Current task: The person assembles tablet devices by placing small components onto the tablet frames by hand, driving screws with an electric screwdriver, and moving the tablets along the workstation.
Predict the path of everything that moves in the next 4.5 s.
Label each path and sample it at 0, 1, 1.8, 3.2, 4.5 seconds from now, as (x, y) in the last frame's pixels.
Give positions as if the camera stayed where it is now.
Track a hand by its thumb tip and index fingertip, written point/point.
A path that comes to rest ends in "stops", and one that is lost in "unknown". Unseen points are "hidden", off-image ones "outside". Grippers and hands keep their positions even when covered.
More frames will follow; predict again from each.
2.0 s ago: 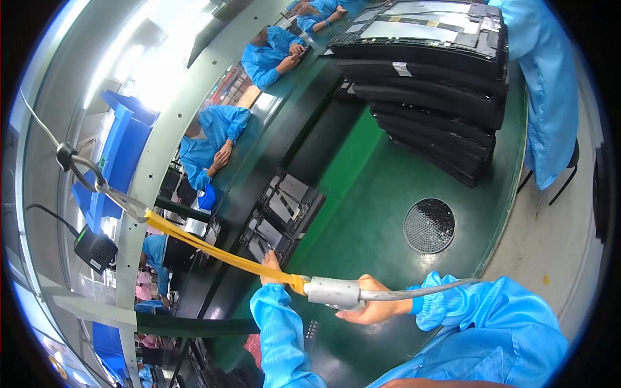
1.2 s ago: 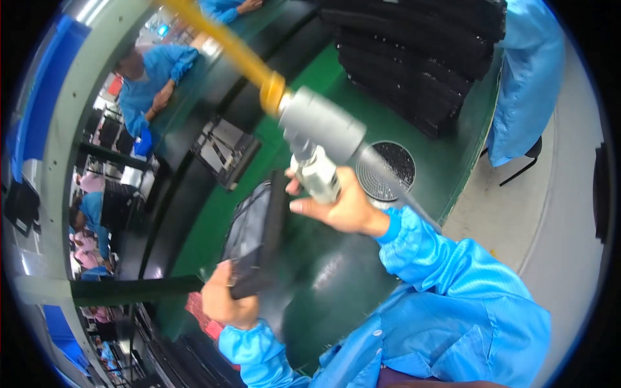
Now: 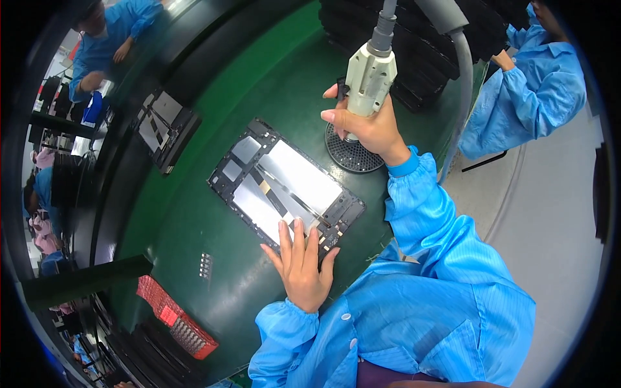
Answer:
white corded electric screwdriver: (369, 82) (333, 142) (342, 145) (339, 137) (311, 166)
black tablet frame with silver panels: (286, 189) (272, 200) stops
small strip of metal components: (206, 266) (209, 260) (219, 249) (213, 253) (213, 253)
left hand: (330, 254)/(315, 230) (210, 275)/(198, 273) (214, 264)/(209, 267) (270, 251)/(268, 244) (299, 256)/(288, 246)
right hand: (326, 115)/(329, 94) (263, 207)/(251, 167) (277, 204)/(266, 162) (269, 207)/(259, 167) (256, 237)/(240, 203)

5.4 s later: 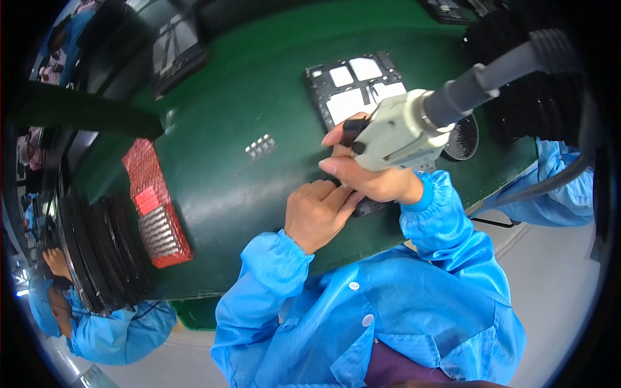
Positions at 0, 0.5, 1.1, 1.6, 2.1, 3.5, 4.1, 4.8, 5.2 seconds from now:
white corded electric screwdriver: (403, 133) (514, 106) (482, 86) (477, 86) (507, 101) (427, 128) (428, 111) (345, 148) (338, 140)
black tablet frame with silver panels: (361, 121) (380, 131) (377, 124) (371, 116) (371, 116) (371, 116) (264, 31) (198, 47) (198, 47)
black tablet frame with silver panels: (448, 10) (448, 10) (448, 10) (448, 10) (448, 10) (448, 10) (448, 10) outside outside
left hand: (358, 197)/(352, 189) (358, 211)/(360, 194) (374, 205)/(380, 188) (368, 206)/(381, 203) (368, 206)/(382, 199) (383, 204)/(393, 192) (275, 73)/(274, 59) (365, 31)/(346, 4) (326, 16)/outside
right hand: (326, 164)/(328, 136) (458, 102)/(462, 81) (443, 89)/(447, 75) (438, 90)/(446, 76) (454, 90)/(462, 73) (351, 159)/(350, 121) (377, 126)/(383, 94) (343, 168)/(335, 137) (341, 159)/(333, 129)

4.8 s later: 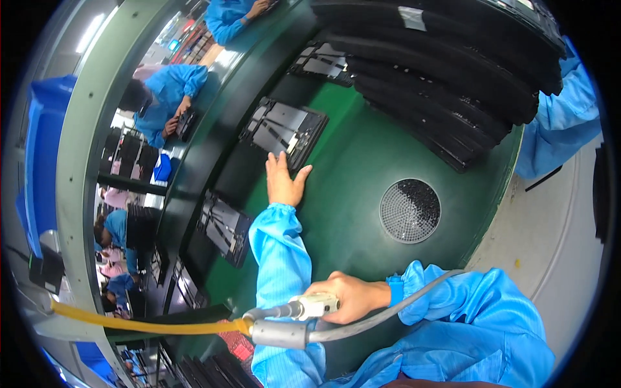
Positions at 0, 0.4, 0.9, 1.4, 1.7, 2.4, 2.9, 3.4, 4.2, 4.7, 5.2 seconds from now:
white corded electric screwdriver: (315, 306) (312, 300) (346, 219) (375, 247) (377, 226) (385, 217) (406, 179) (403, 170) (387, 176) (386, 177) (404, 174)
black tablet frame with silver panels: (283, 132) (272, 134) (296, 221) (333, 284) (334, 284) (334, 284) (334, 284) (333, 261) stops
small strip of metal components: (287, 307) (287, 307) (287, 307) (287, 307) (287, 307) (299, 298) (288, 301) stops
left hand: (307, 169)/(280, 156) (277, 175)/(265, 147) (314, 277)/(298, 248) (369, 331)/(332, 321) (336, 333)/(318, 322) (300, 306)/(295, 303) (291, 310)/(287, 312) (378, 306)/(376, 308) (317, 319)/(311, 317) (312, 321)/(307, 318) (312, 317)/(309, 316)
right hand: (320, 317)/(304, 305) (320, 310)/(305, 296) (335, 251)/(329, 232) (380, 295)/(354, 279) (373, 278)/(351, 256) (375, 263)/(352, 235) (368, 228)/(358, 192) (368, 212)/(365, 186) (361, 218)/(357, 194) (360, 219)/(356, 193) (366, 217)/(363, 188)

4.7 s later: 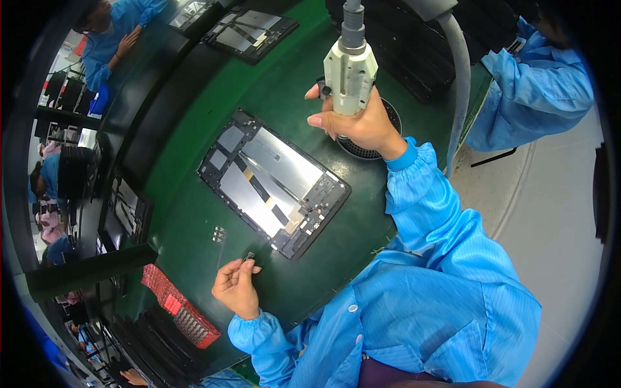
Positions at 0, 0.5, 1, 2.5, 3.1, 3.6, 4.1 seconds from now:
white corded electric screwdriver: (349, 78) (373, 73) (330, 130) (251, 197) (317, 130) (401, 62) (375, 67)
tiny metal component: (250, 256) (255, 257) (271, 225) hidden hidden hidden hidden
left hand: (247, 261)/(241, 258) (246, 257)/(243, 255) (268, 226)/(263, 228) (269, 220)/(261, 218) (293, 231)/(284, 234) (323, 235)/(326, 220) (337, 247)/(340, 239)
right hand: (313, 121)/(310, 95) (321, 118)/(320, 87) (269, 199)/(255, 158) (234, 252)/(223, 232) (266, 183)/(248, 138) (345, 102)/(342, 76) (326, 113)/(322, 83)

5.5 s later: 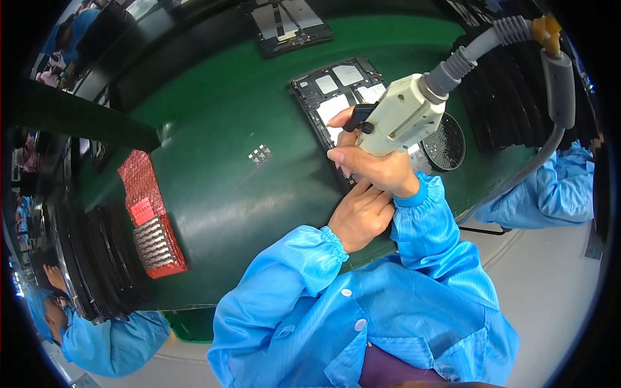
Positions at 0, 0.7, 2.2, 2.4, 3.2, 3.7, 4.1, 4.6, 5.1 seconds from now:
white corded electric screwdriver: (403, 116) (407, 132) (334, 152) (329, 163) (469, 104) (477, 106) (483, 109) (473, 106) (483, 104)
black tablet frame with silver panels: (289, 24) (289, 24) (250, 22) (242, 32) (338, 119) (348, 143) (348, 143) (348, 143) (348, 137)
left hand: (384, 216)/(388, 205) (386, 215)/(389, 207) (273, 58)/(283, 35) (219, 75)/(228, 52) (290, 175)/(308, 140) (267, 169)/(249, 154) (266, 161)/(255, 154) (258, 167)/(247, 165) (359, 202)/(355, 203)
right hand: (332, 155)/(331, 119) (333, 162)/(335, 127) (331, 177)/(331, 151) (327, 183)/(327, 152) (426, 99)/(436, 84) (433, 104)/(443, 89) (432, 106)/(445, 87) (425, 108)/(438, 89) (440, 104)/(448, 75)

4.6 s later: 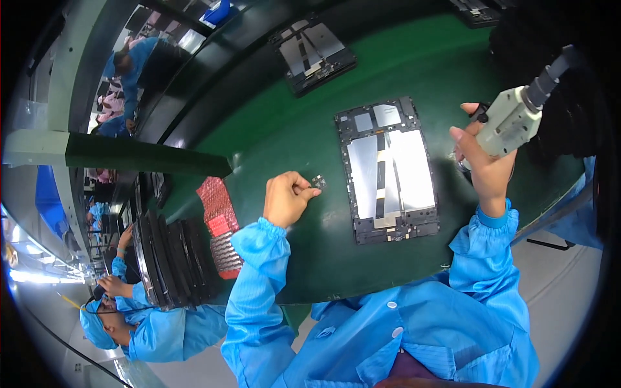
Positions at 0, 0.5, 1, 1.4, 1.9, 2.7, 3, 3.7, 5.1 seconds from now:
white corded electric screwdriver: (508, 122) (518, 117) (511, 117) (503, 115) (521, 123) (503, 157) (435, 168) (412, 163) (524, 117)
black tablet frame with silver panels: (388, 170) (392, 163) (396, 158) stops
tiny metal component: hidden (405, 223) (381, 201) (350, 197) (353, 200) (382, 198) hidden hidden (379, 201)
left hand: (315, 191)/(305, 190) (402, 226)/(396, 227) (376, 203)/(375, 197) (346, 200)/(343, 194) (344, 200)/(341, 195) (377, 197)/(375, 192) (375, 195)/(363, 191) (376, 195)/(367, 191) (376, 196)/(359, 195)
right hand: (456, 132)/(470, 107) (469, 127)/(477, 90) (471, 128)/(477, 107) (468, 128)/(471, 111) (475, 130)/(482, 110) (434, 177)/(440, 139) (368, 205)/(366, 169) (357, 200)/(355, 173) (480, 124)/(486, 104)

